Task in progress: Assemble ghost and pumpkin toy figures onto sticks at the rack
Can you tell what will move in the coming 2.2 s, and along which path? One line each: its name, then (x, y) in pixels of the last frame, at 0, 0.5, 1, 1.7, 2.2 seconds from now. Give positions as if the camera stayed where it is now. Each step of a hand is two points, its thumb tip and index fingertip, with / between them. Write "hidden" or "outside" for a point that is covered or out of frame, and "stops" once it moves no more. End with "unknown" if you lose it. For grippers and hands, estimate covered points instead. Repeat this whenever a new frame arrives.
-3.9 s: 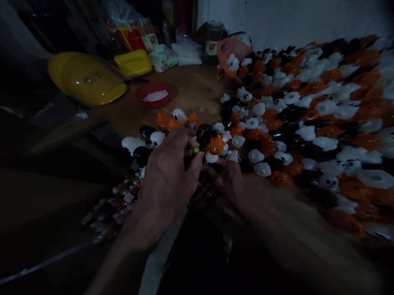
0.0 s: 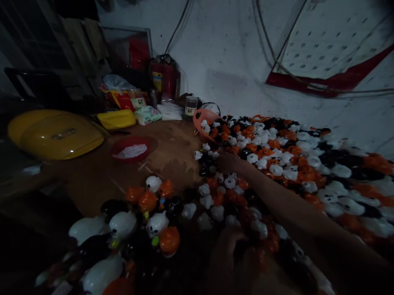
black ghost figure: hidden (224, 260) (240, 292) (229, 279) (220, 271)
stick with white top: hidden hidden (255, 294) outside (243, 287)
left hand: (247, 250)/(250, 242) (241, 255)/(230, 230) outside/(249, 276) outside/(234, 288) outside
right hand: (223, 166)/(221, 166) (250, 208)/(248, 209) outside outside outside/(259, 293)

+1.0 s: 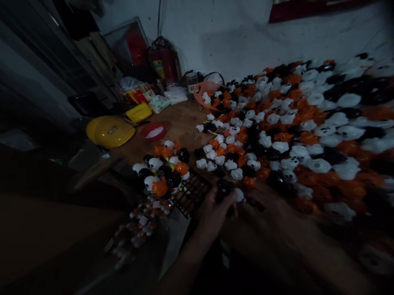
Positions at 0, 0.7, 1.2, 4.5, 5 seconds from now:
black ghost figure: (224, 189) (219, 186) (213, 182) hidden hidden
stick with white top: (239, 195) (225, 195) (226, 188) hidden hidden
left hand: (235, 192)/(233, 185) (227, 200)/(224, 191) (231, 196)/(231, 198) unknown
right hand: (245, 202)/(241, 199) (232, 207)/(223, 204) (242, 195)/(238, 191) unknown

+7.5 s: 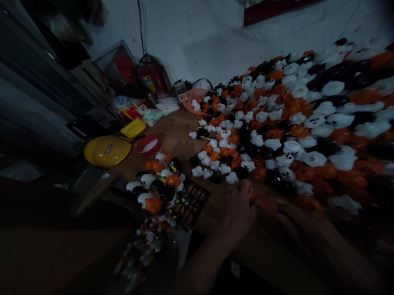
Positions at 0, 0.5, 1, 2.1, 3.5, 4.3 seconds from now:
stick with orange top: (266, 205) (260, 195) (272, 195) (264, 187) (258, 206) (215, 188)
orange pumpkin figure: (251, 195) (244, 191) (247, 190) (246, 190) (248, 191) (211, 178)
black ghost figure: hidden hidden hidden (238, 207) hidden (196, 214)
left hand: (257, 201)/(252, 190) (249, 194)/(246, 189) (234, 161)/(232, 163) (243, 185)/(251, 181) (253, 197)/(253, 200) (202, 209)/(202, 198)
right hand: (281, 216)/(269, 206) (275, 206)/(269, 203) (284, 202)/(280, 206) (277, 197)/(269, 189) (268, 214)/(267, 211) (221, 196)/(218, 193)

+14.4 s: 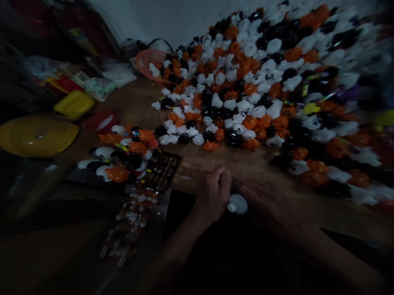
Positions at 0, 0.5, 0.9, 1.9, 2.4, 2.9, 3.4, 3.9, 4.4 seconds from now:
black ghost figure: (206, 172) (191, 166) (199, 185) (190, 176) (176, 178) (179, 179) (172, 180) (167, 164) (168, 174)
stick with purple top: (215, 172) (198, 166) (207, 174) (197, 183) (182, 188) (185, 193) (178, 194) (160, 171) hidden
stick with white top: (238, 204) (247, 154) (242, 154) (233, 152) stops
left hand: (230, 172)/(233, 187) (190, 157)/(197, 163) (200, 171)/(204, 171) (177, 192)/(178, 179) (182, 190)/(180, 177) (182, 192)/(188, 182) (179, 187)/(181, 181) (99, 195)/(93, 183) (131, 170)/(134, 157)
right hand: (250, 206)/(233, 197) (239, 163)/(238, 165) (230, 179)/(218, 165) (200, 189)/(193, 179) (185, 195)/(178, 197) (189, 199)/(189, 215) (179, 200)/(173, 199) (159, 177)/(157, 175) (167, 179)/(164, 179)

